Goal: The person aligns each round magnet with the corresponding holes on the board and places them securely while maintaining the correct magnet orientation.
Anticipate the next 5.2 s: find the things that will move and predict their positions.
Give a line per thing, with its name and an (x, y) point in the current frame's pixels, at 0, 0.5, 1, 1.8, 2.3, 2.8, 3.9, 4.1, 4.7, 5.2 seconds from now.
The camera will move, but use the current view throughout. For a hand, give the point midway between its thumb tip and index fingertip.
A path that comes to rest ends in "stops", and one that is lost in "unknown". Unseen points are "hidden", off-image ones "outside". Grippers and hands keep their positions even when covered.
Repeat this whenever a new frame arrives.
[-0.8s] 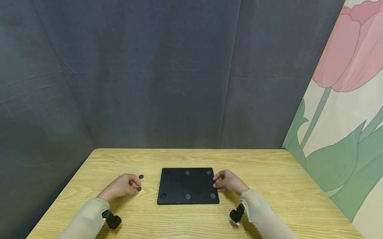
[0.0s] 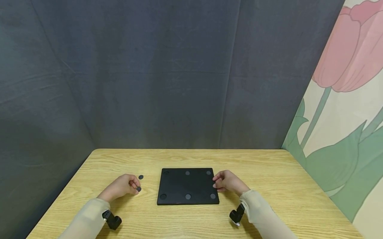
small round dark gray magnet: (139, 189) (139, 189) (139, 189) (142, 187) (150, 185) (158, 186) (163, 193) stops
left hand: (142, 191) (143, 191) (142, 191) (146, 189) (153, 186) (162, 187) (168, 195) stops

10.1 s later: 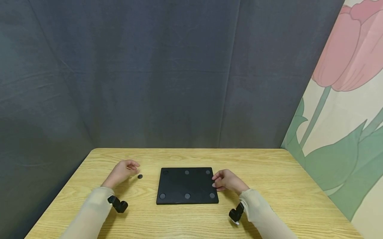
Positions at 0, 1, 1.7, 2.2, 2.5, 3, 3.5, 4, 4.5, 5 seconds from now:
small round dark gray magnet: (140, 177) (141, 176) (140, 176) (141, 176) (141, 176) (140, 176) (140, 175) (143, 174) (153, 170) (163, 168)
left hand: (143, 169) (144, 176) (144, 177) (144, 178) (144, 178) (144, 178) (144, 178) (147, 176) (157, 172) (167, 170)

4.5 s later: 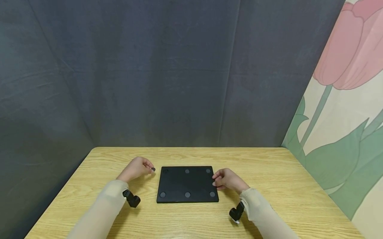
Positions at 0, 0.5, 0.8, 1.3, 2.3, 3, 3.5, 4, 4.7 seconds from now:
small round dark gray magnet: (153, 169) (163, 167) (165, 169) stops
left hand: (157, 171) (167, 169) (170, 170) stops

